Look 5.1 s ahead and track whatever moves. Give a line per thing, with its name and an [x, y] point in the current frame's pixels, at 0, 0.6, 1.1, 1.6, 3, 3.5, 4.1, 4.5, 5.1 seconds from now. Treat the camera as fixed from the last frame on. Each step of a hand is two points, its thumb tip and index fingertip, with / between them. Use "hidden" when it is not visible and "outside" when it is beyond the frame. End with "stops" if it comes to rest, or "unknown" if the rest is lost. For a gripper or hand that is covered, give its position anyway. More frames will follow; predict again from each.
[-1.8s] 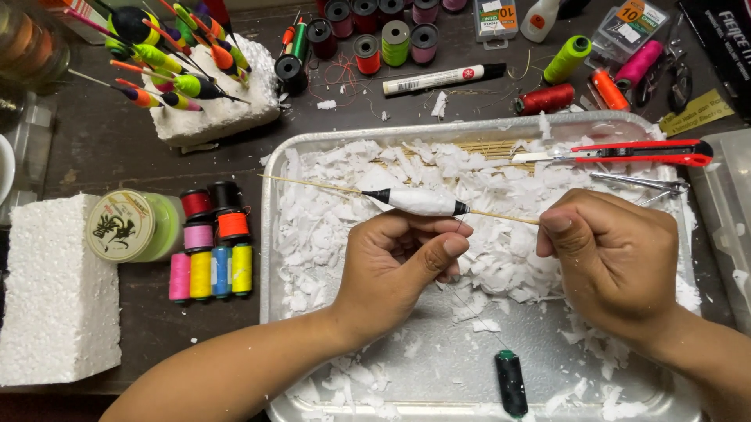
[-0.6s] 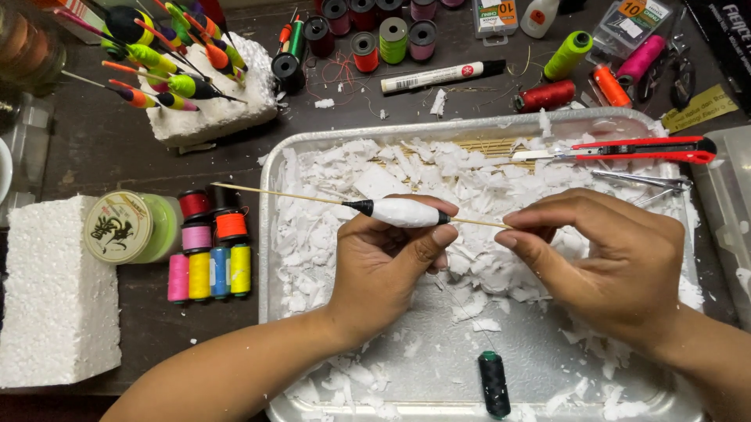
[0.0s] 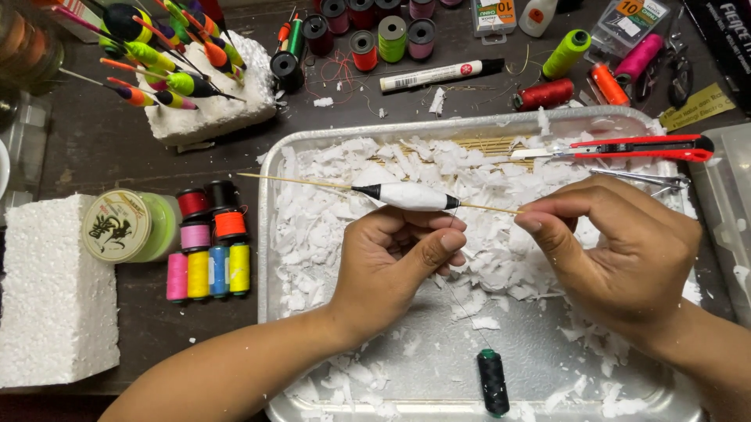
white foam fishing float on a bamboo stick: [411, 196] [415, 204] [414, 203] [410, 226] [413, 205] [417, 200] [417, 198] [420, 194] [418, 232]
black thread spool with green core: [493, 382] [493, 382] [493, 382] [493, 382] [486, 360] [485, 354] [521, 355] [544, 357] [552, 358]
left hand: [456, 237]/[456, 229] [459, 238]/[463, 229] [460, 239]/[462, 234] [459, 246]/[459, 225] [457, 236]/[462, 227] [460, 239]/[468, 231] [465, 239]/[470, 231] [463, 239]/[469, 231] [466, 250]/[467, 219]
right hand: [523, 210]/[532, 215] [545, 209]/[537, 234] [542, 208]/[539, 264] [526, 209]/[547, 277] [522, 203]/[534, 207] [539, 208]/[548, 220] [552, 209]/[548, 247] [555, 199]/[548, 256] [533, 194]/[558, 269]

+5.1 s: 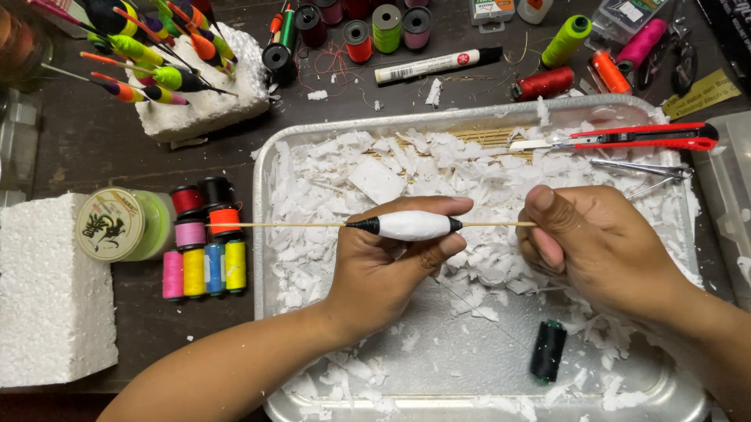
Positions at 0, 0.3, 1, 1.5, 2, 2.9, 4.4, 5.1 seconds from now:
white foam fishing float on a bamboo stick: [412, 225] [403, 215] [407, 182] [404, 183] [401, 191] [403, 189] [405, 195] [401, 209]
left hand: [460, 244]/[461, 211] [449, 232]/[454, 210] [450, 228]/[451, 217] [453, 231]/[455, 219] [451, 227]/[454, 220] [446, 226]/[449, 219] [452, 227]/[456, 218] [457, 234]/[455, 229]
right hand: [529, 185]/[554, 261] [513, 220]/[501, 197] [519, 185]/[538, 187] [518, 189]/[536, 191] [517, 200]/[533, 198] [517, 193]/[531, 197] [527, 200]/[533, 202] [530, 201]/[522, 236]

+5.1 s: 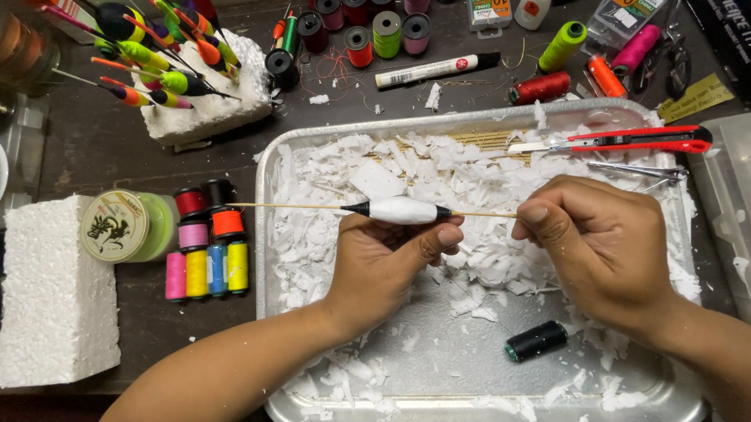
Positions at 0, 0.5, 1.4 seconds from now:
white foam fishing float on a bamboo stick: [401, 211] [404, 203] [385, 210]
black thread spool with green core: [536, 341] [536, 344] [536, 356]
left hand: [457, 235]/[455, 231] [453, 231]/[458, 221] [442, 224]/[442, 210]
right hand: [528, 203]/[520, 237] [532, 195]/[530, 255] [500, 219]/[508, 209]

